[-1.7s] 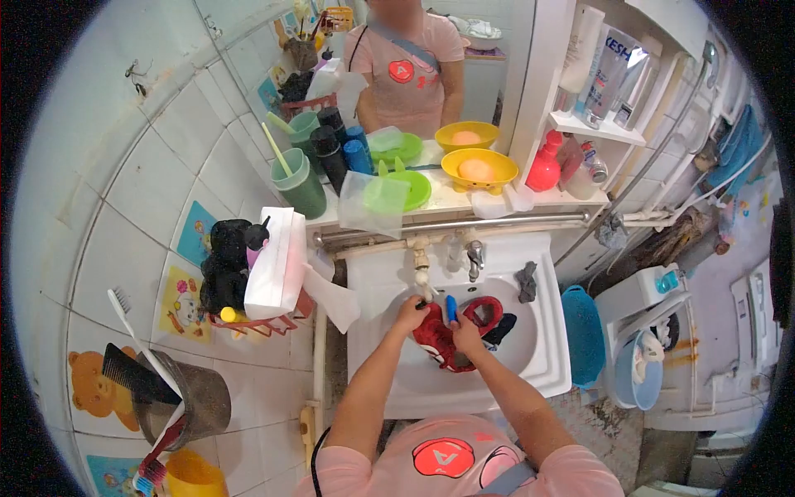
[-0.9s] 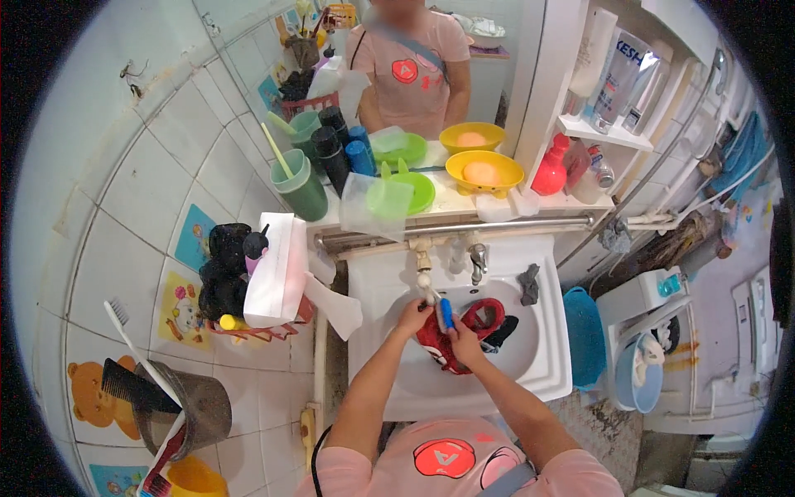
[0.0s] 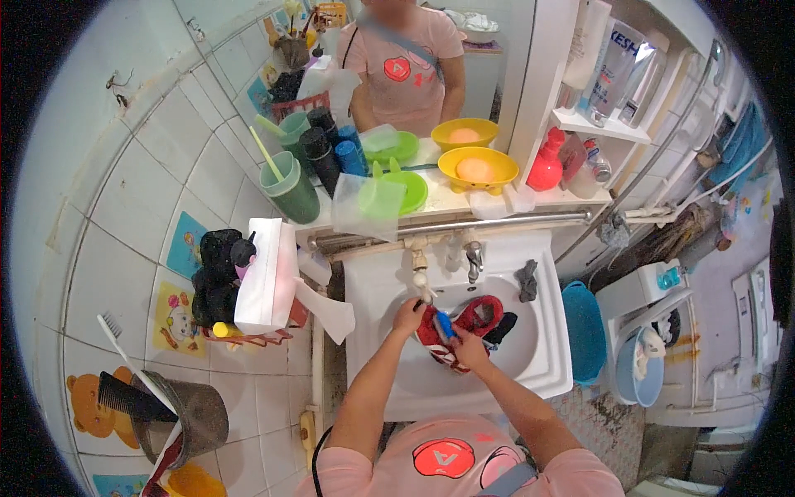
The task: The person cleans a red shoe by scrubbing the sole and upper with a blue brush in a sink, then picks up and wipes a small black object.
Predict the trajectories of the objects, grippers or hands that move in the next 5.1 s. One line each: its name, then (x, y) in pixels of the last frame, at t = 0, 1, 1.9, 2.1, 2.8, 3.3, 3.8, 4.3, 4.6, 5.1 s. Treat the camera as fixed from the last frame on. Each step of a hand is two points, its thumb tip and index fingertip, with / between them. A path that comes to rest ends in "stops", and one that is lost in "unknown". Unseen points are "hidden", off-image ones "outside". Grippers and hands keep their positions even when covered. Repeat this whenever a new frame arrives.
red shoe with white stripes: (436, 335) (429, 320) (434, 315) (436, 321) (436, 330) (438, 332) (441, 332) (441, 333) (442, 333) (444, 339)
blue scrub brush with orange-tipped handle: (445, 327) (435, 325) (441, 316) (452, 318) (450, 320) (455, 310) stops
left hand: (424, 305)/(419, 298) (408, 293)/(411, 297) (425, 294)/(424, 288) (422, 295)/(418, 289) (426, 306)/(419, 291) (427, 313)/(425, 305) (435, 311)/(427, 303) (430, 314)/(425, 307) stops
right hand: (452, 340)/(454, 328) (449, 337)/(448, 323) (448, 333)/(450, 320) (457, 334)/(459, 321) (457, 332)/(458, 319) (459, 320)/(462, 310) (462, 321)/(464, 311) (461, 321)/(462, 310) (465, 323)/(467, 313) (461, 318)/(462, 308)

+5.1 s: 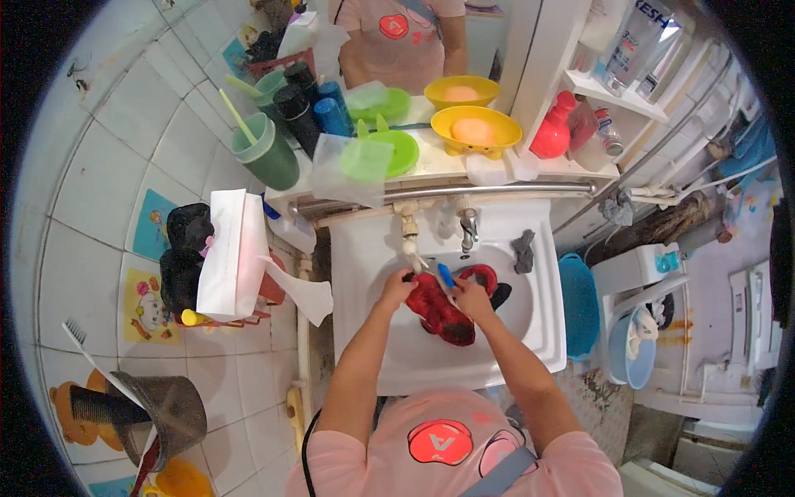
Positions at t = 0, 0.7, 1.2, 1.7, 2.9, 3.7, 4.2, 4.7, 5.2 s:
red shoe with white stripes: (436, 307) (425, 302) (425, 288) (423, 271) (424, 285) (420, 289) (423, 291) (430, 287) (427, 278)
blue scrub brush with orange-tipped handle: (447, 278) (432, 281) (445, 279) (441, 287) (438, 282) (430, 281) (432, 279) (445, 277) (439, 285)
left hand: (418, 282)/(415, 273) (413, 274)/(409, 272) (408, 257)/(406, 264) (396, 245)/(393, 249) (405, 274)/(398, 263) (400, 284)/(395, 267) (403, 287)/(401, 266) (416, 271)/(407, 256) (401, 253)/(396, 255)
right hand: (454, 287)/(454, 275) (442, 296)/(443, 283) (453, 297)/(452, 284) (453, 305)/(454, 288) (447, 295)/(448, 284) (436, 296)/(438, 283) (441, 294)/(441, 280) (452, 294)/(454, 278) (446, 306)/(445, 289)

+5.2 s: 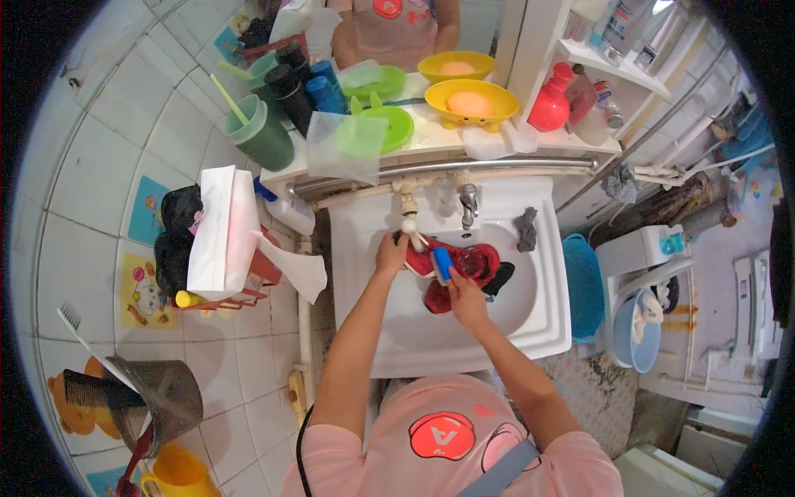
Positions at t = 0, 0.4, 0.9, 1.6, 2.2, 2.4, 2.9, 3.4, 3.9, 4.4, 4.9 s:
red shoe with white stripes: (432, 260) (435, 257) (436, 255) (420, 270) (440, 296) (446, 296) (431, 277) (435, 261) (449, 260) stops
blue scrub brush with orange-tipped handle: (443, 266) (436, 271) (467, 270) (467, 274) (480, 275) (489, 268) (471, 269) (476, 268) (432, 267) stops
left hand: (406, 234)/(400, 236) (406, 227)/(403, 228) (406, 225)/(405, 232) (399, 266)/(389, 249) (443, 337)/(452, 305) (436, 333)/(446, 297) (402, 283)/(397, 262) (397, 256)/(409, 250) (411, 241)/(412, 245) (413, 238)/(413, 242) (413, 237)/(420, 238)
right hand: (451, 288)/(450, 270) (449, 292)/(450, 274) (466, 290)/(468, 275) (457, 293)/(457, 299) (468, 306)/(468, 297) (471, 302)/(473, 292) (465, 285)/(461, 288) (477, 285)/(478, 291) (444, 283)/(449, 264) stops

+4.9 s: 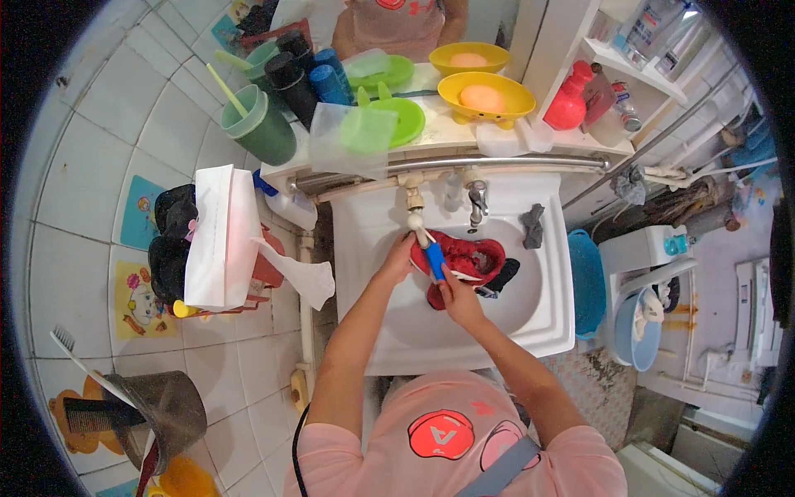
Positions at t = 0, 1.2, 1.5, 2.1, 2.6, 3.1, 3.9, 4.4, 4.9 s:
red shoe with white stripes: (455, 258) (449, 262) (446, 261) (440, 267) (431, 268) (424, 270) (434, 266) (430, 256) (440, 251)
blue scrub brush with orange-tipped handle: (436, 263) (455, 252) (461, 253) (467, 261) (479, 260) (493, 291) hidden hidden (502, 302)
left hand: (414, 232)/(422, 233) (418, 258)/(418, 243) (417, 259)/(419, 245) (420, 260)/(414, 250) (408, 262)/(403, 254) (389, 262)/(390, 263) (401, 255)/(398, 262) (387, 244)/(375, 240) (412, 244)/(410, 240)
right hand: (448, 284)/(450, 265) (452, 267)/(453, 254) (456, 267)/(458, 253) (473, 278)/(473, 266) (472, 277)/(477, 262) (495, 301)/(503, 288) (441, 266)/(451, 254) (445, 245)/(446, 244) (454, 255)/(459, 249)

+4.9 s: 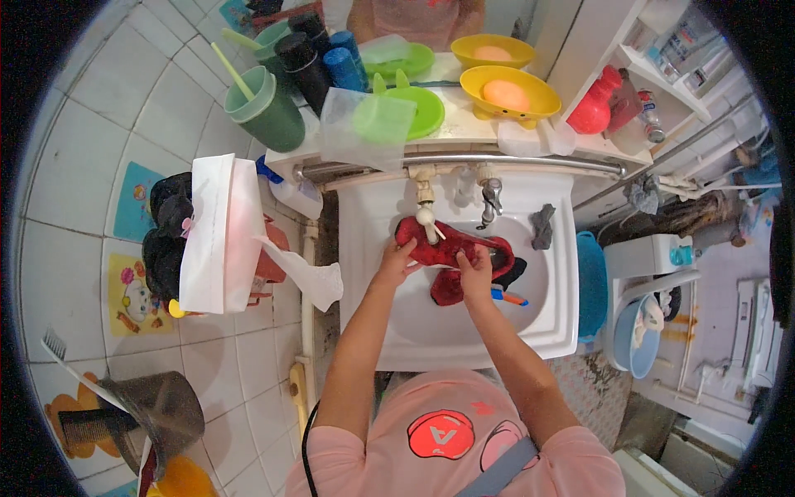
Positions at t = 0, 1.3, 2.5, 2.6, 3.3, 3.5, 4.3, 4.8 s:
red shoe with white stripes: (447, 246) (429, 278) (449, 277) (451, 270) (453, 258) (453, 257) (438, 247) (438, 257)
left hand: (419, 237)/(416, 232) (409, 295)/(399, 266) (414, 273)/(408, 264) (417, 256)/(413, 252) (444, 235)/(435, 225) (426, 219)/(419, 204) (411, 237)/(400, 217) (418, 252)/(403, 215)
right hand: (462, 251)/(468, 245) (442, 265)/(433, 273) (470, 273)/(477, 266) (475, 266)/(481, 260) (470, 256)/(472, 252) (470, 254)/(472, 251) (451, 257)/(470, 228) (447, 257)/(448, 248)

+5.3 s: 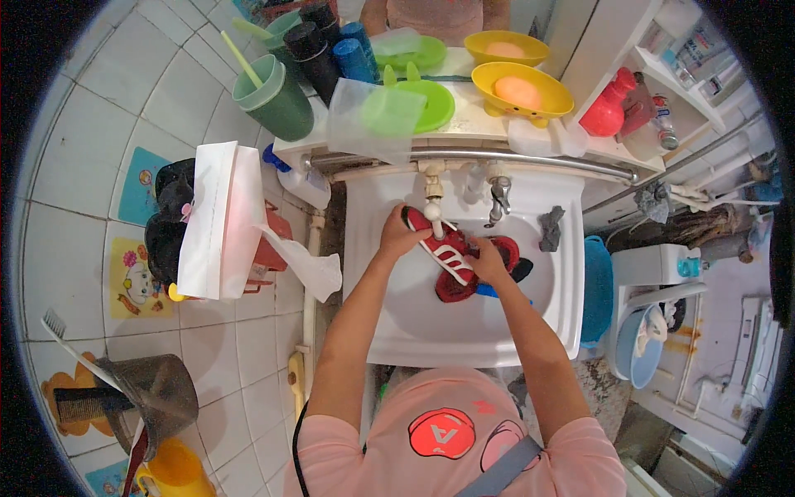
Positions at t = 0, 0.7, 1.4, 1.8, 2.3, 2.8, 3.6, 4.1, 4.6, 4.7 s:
red shoe with white stripes: (443, 250) (425, 238) (434, 247) (453, 250) (453, 252) (434, 260) (432, 260) (425, 264) (463, 285) (464, 292)
left hand: (431, 233)/(410, 206) (401, 229)/(385, 197) (393, 254)/(382, 226) (412, 256)/(411, 244) (411, 257)/(411, 255) (395, 276)/(385, 278) (384, 255)/(375, 247) (406, 256)/(395, 236) (467, 309)/(462, 277) (476, 327)/(477, 294)
right hand: (465, 260)/(470, 235) (466, 256)/(464, 245) (481, 253)/(480, 243) (500, 247)/(502, 232) (499, 244)/(502, 233) (475, 240)/(480, 225) (476, 249)/(482, 232) (451, 246)/(441, 226) (468, 271)/(460, 281) (474, 279)/(466, 285)

